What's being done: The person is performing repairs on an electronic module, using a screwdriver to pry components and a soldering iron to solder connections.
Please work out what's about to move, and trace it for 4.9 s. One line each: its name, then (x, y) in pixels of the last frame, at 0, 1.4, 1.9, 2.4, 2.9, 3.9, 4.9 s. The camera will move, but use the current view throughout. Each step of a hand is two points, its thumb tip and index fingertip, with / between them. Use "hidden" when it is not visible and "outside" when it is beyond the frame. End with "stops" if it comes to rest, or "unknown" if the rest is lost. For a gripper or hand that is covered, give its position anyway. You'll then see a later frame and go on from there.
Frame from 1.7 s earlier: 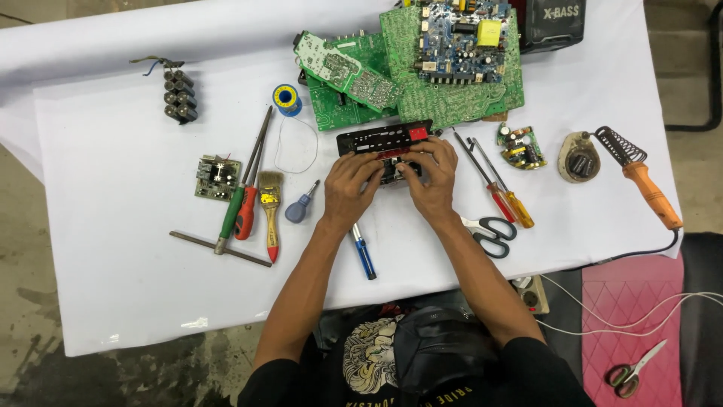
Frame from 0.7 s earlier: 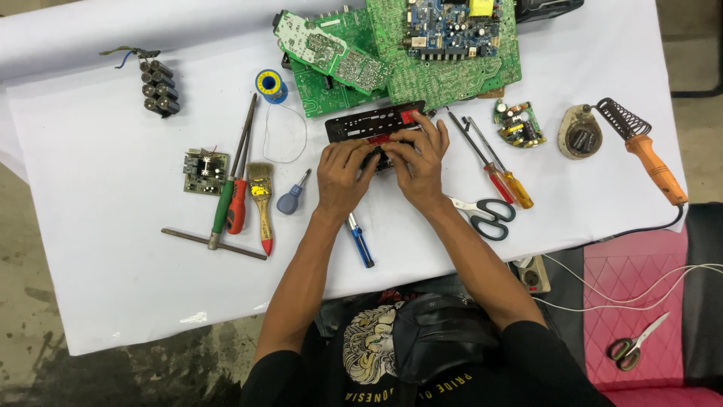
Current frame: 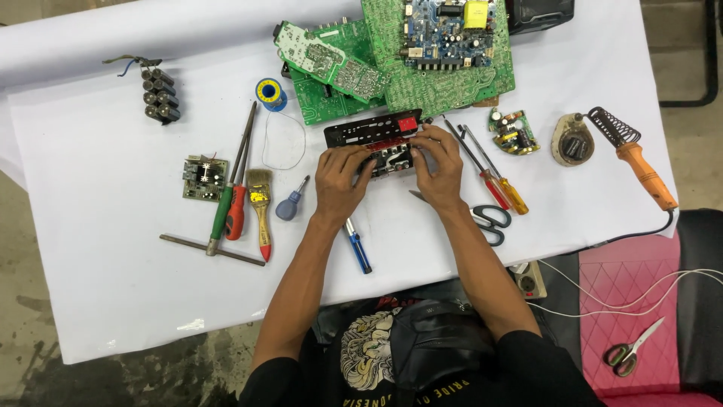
left hand: (374, 160)/(371, 153) (370, 161)/(367, 159) (370, 160)/(367, 157) (369, 161)/(367, 159) (371, 161)/(369, 159) (377, 164)/(371, 159) (397, 153)/(398, 147)
right hand: (413, 148)/(411, 142) (412, 147)/(409, 143) (412, 146)/(412, 141) (406, 151)/(404, 147) (397, 153)/(396, 149) (412, 147)/(413, 142) (407, 150)/(402, 146)

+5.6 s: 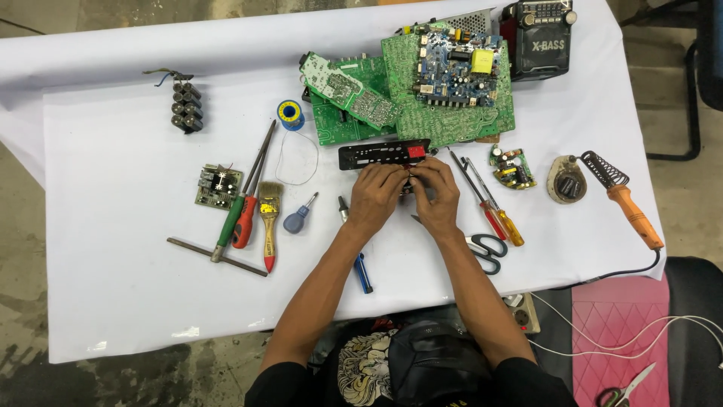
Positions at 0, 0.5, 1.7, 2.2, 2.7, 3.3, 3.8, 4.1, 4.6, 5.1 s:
left hand: (407, 176)/(409, 172) (407, 176)/(410, 172) (393, 181)/(390, 178) (397, 179)/(396, 175) (396, 179)/(399, 174) (403, 181)/(403, 167) (406, 177)/(408, 172) stops

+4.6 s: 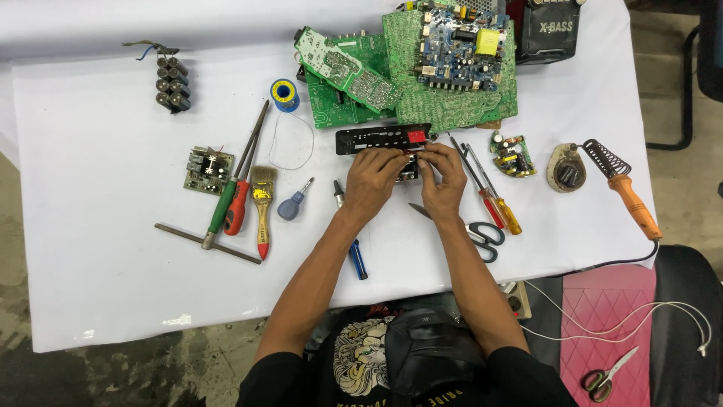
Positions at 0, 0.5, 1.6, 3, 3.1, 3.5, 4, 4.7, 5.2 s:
left hand: (403, 162)/(408, 158) (405, 163)/(406, 158) (397, 166)/(398, 160) (403, 165)/(403, 158) (402, 165)/(403, 158) (394, 167)/(397, 161) (395, 166)/(398, 160) (396, 166)/(397, 161) (384, 168)/(386, 159)
right hand: (422, 158)/(421, 152) (415, 162)/(414, 154) (403, 163)/(405, 160) (417, 161)/(416, 152) (416, 162)/(412, 155) (417, 160)/(420, 152) (417, 161)/(414, 155) (410, 164)/(412, 151) (404, 162)/(401, 158)

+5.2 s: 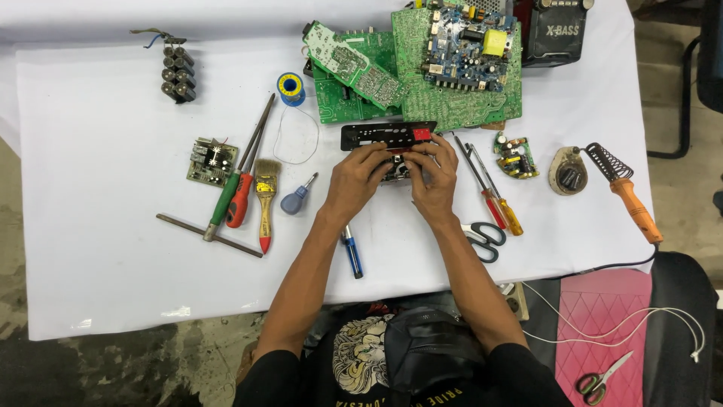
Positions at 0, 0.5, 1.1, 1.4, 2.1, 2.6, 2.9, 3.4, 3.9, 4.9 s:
left hand: (388, 165)/(390, 156) (389, 164)/(386, 160) (390, 165)/(385, 165) (390, 165)/(386, 163) (396, 164)/(395, 150) (392, 184)/(393, 150) (386, 179)/(385, 142) (389, 177)/(378, 132) (391, 179)/(381, 135) (388, 216)/(399, 199)
right hand: (408, 159)/(406, 155) (400, 162)/(399, 159) (417, 161)/(414, 156) (419, 160)/(414, 154) (429, 157)/(429, 154) (408, 174)/(423, 144) (421, 171)/(440, 133) (469, 247)/(480, 221) (491, 220)/(503, 200) (504, 207)/(510, 198)

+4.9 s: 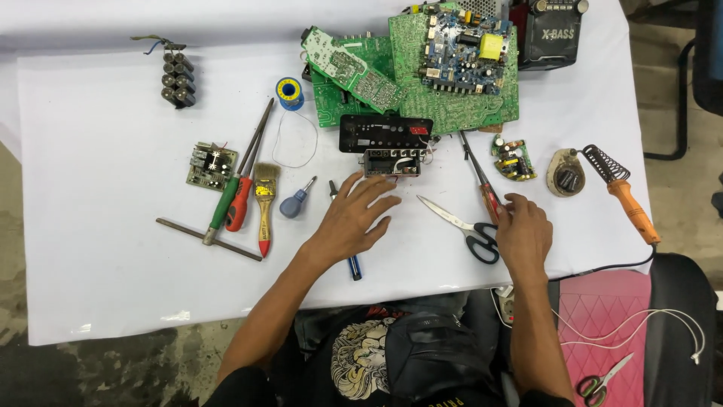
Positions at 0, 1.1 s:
blue desoldering pump: (350, 254) (350, 192)
left hand: (388, 218)/(399, 201) (359, 193)/(357, 182)
right hand: (503, 208)/(509, 200) (504, 212)/(508, 181)

